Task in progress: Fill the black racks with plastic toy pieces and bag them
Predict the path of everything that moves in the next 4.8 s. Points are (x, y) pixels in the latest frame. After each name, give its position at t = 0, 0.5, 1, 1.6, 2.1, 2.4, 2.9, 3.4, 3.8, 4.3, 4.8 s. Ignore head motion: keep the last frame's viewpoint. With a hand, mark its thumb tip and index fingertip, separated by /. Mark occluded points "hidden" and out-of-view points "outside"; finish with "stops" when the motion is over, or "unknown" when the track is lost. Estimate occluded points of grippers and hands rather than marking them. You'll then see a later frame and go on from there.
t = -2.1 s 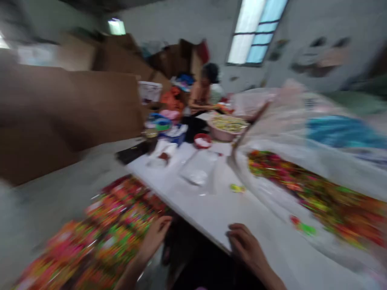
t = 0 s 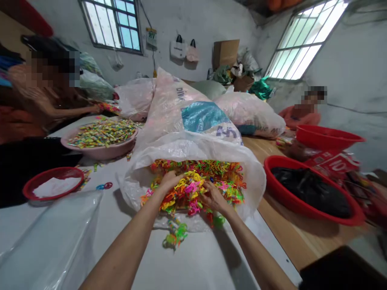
yellow and orange toy bicycle: hidden hidden hidden hidden hidden hidden hidden hidden hidden (225, 244) (197, 236)
right hand: (200, 195)/(198, 188) (279, 182)/(274, 177) outside outside (330, 279)/(315, 268) unknown

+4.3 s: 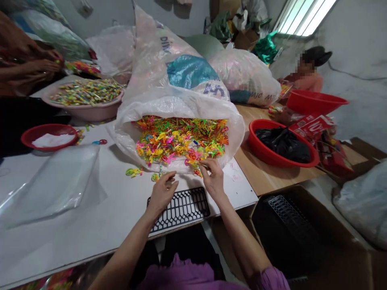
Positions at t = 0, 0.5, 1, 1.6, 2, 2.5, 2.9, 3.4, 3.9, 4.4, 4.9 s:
black plastic rack: (179, 209) (179, 209) (174, 209) (182, 208) (175, 212) (166, 201) (163, 201) (163, 201) (169, 199) stops
yellow and orange toy bicycle: (197, 170) (176, 167) (180, 177) (150, 206) (140, 208) (134, 198) (135, 198) (135, 198) (139, 198) (134, 197) (134, 197)
green toy bicycle with orange wheel: (157, 176) (157, 176) (157, 176) (157, 176) (163, 176) (162, 187) (159, 221) (181, 192) (154, 219) (144, 220) (144, 222)
left hand: (176, 179)/(176, 171) (179, 172)/(178, 165) (153, 210)/(150, 196) (155, 228)/(156, 218) (150, 233)/(152, 221) (147, 223)/(148, 212) (156, 226)/(155, 217) (137, 229)/(134, 219) (139, 232)/(143, 212) (130, 217)/(131, 206) (140, 201)/(137, 197)
right hand: (203, 166)/(201, 163) (186, 172)/(187, 169) (173, 187)/(172, 186) (149, 208)/(147, 206) (161, 180)/(156, 179) (166, 193)/(166, 191) (164, 230)/(165, 227) (156, 215)/(161, 211) (144, 223)/(143, 222) (143, 225)/(142, 225) (143, 227)/(140, 226)

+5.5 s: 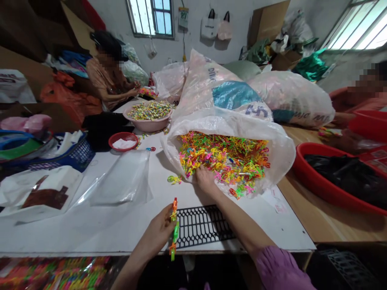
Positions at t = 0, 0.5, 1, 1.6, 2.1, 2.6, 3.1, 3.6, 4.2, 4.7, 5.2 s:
green and yellow toy bicycle: hidden (196, 188) (185, 204) (137, 188) (174, 189) (191, 183) (174, 179) (156, 160) stops
small clear candy tube: hidden hidden hidden (164, 198) (202, 199) (204, 189) (188, 184) (200, 190) (185, 179) (223, 205) (215, 203)
left hand: (178, 219)/(177, 204) (178, 213)/(179, 212) (192, 220)/(190, 193) (161, 187)/(156, 190) (196, 188)/(189, 189) (199, 181)/(199, 184) (176, 181)/(179, 183) (176, 170)/(175, 167) (195, 181)/(194, 174) (231, 207)/(225, 200) (229, 207)/(223, 205)
right hand: (201, 174)/(199, 173) (202, 197)/(200, 194) (192, 220)/(189, 218) (211, 204)/(210, 197) (208, 210)/(205, 197) (206, 192)/(202, 183) (192, 191)/(193, 193) (197, 192)/(198, 185) (236, 189)/(232, 185) (240, 191)/(236, 187) (230, 208)/(225, 205)

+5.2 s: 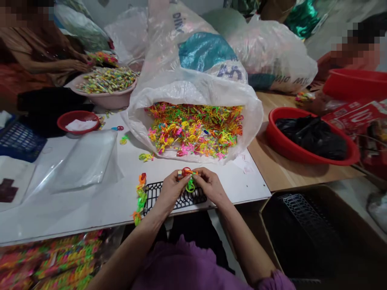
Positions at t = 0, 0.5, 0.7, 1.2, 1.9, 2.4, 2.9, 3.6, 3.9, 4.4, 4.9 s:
black plastic rack: (174, 195) (174, 195) (174, 195) (174, 195) (174, 195) (174, 195) (175, 195) (177, 189) (175, 194) (170, 187) (164, 198)
yellow and orange toy bicycle: (142, 184) (142, 184) (142, 184) (142, 184) (142, 184) (142, 184) (145, 177) (143, 180) (141, 177) (135, 178) (127, 186)
green toy bicycle with orange wheel: (140, 206) (140, 206) (140, 206) (140, 206) (140, 206) (140, 205) (141, 204) (146, 209) (138, 212) (144, 210) (127, 221)
small clear candy tube: (180, 172) (182, 177) (178, 182) hidden hidden hidden hidden hidden hidden hidden hidden
green toy bicycle with red wheel: (189, 180) (197, 170) (186, 184) (187, 191) (184, 179) (166, 175) (156, 180) (149, 183) (145, 179) (137, 177) (129, 187)
left hand: (192, 175)/(190, 173) (187, 181)/(188, 175) (183, 184)/(188, 184) (185, 192)/(186, 192) (182, 187)/(181, 175) (142, 188)/(142, 172) (138, 184)/(148, 179) (140, 185)/(146, 177) (144, 184)/(148, 178) (139, 187)/(143, 185) (128, 196)/(134, 192)
right hand: (194, 175)/(191, 173) (195, 173)/(194, 177) (189, 180)/(189, 182) (188, 187)/(190, 190) (183, 187)/(183, 184) (155, 185)/(158, 182) (151, 187)/(150, 186) (155, 188)/(153, 186) (151, 186)/(149, 183) (161, 149)/(160, 147) (161, 169)/(159, 165)

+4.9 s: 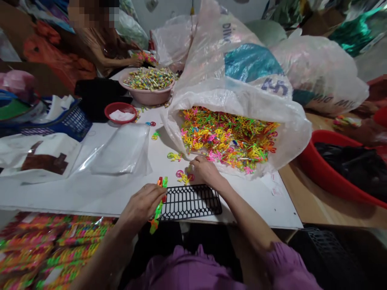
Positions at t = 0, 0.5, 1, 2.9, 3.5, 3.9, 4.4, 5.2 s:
black plastic rack: (190, 202) (188, 183) (188, 182) (189, 195) (192, 193) (193, 192) (193, 192) (193, 197)
yellow and orange toy bicycle: (160, 183) (160, 166) (159, 171) (162, 181) (163, 176) hidden hidden hidden
green toy bicycle with orange wheel: (156, 217) (159, 197) hidden hidden hidden hidden hidden hidden
green toy bicycle with red wheel: (165, 185) (164, 168) (163, 169) (168, 181) (169, 176) hidden hidden hidden
yellow and pink toy bicycle: (184, 176) (182, 172) (183, 184) (168, 206) (167, 207) (166, 210) (166, 207) (163, 212)
yellow toy bicycle: hidden hidden hidden (199, 166) (192, 174) (185, 178) (183, 181) (173, 178)
left hand: (165, 194)/(168, 191) (166, 174)/(167, 174) (159, 195)/(162, 188) (166, 215)/(173, 209) (166, 209)/(170, 201) (178, 185)/(177, 178) (169, 179)/(167, 178) (172, 183)/(174, 182)
right hand: (190, 172)/(188, 168) (185, 181)/(186, 180) (173, 191)/(172, 188) (203, 176)/(202, 174) (190, 183)/(195, 184) (179, 187)/(183, 186) (178, 189)/(181, 186) (174, 186)/(173, 184)

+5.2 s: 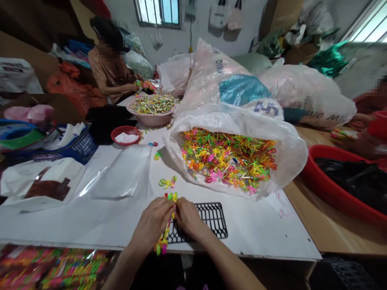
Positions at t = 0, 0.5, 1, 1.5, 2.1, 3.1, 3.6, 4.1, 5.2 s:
black plastic rack: (196, 222) (197, 223) (197, 215) (196, 209) (195, 220) (197, 219) (196, 223) (195, 226) (208, 227)
yellow and pink toy bicycle: (164, 242) (173, 246) (169, 229) hidden hidden hidden hidden hidden hidden
yellow toy bicycle: (175, 201) (178, 203) (176, 194) (174, 189) (172, 205) (175, 204) (176, 200) (175, 205) hidden
orange toy bicycle: hidden (200, 167) (191, 213) (174, 220) (175, 235) (176, 225) (175, 223) (175, 229) hidden
left hand: (173, 208)/(176, 207) (177, 214)/(181, 211) (171, 216)/(175, 208) (176, 231)/(179, 221) (171, 237)/(178, 230) (176, 245)/(178, 239) (171, 241)/(178, 236) (172, 248)/(178, 242) (191, 209)/(190, 209)
right hand: (176, 210)/(175, 208) (199, 176)/(200, 176) (183, 218)/(182, 216) (179, 228)/(174, 224) (198, 175)/(194, 171) (175, 243)/(174, 237) (207, 173)/(206, 172) (208, 198)/(210, 197) (218, 202)/(222, 191)

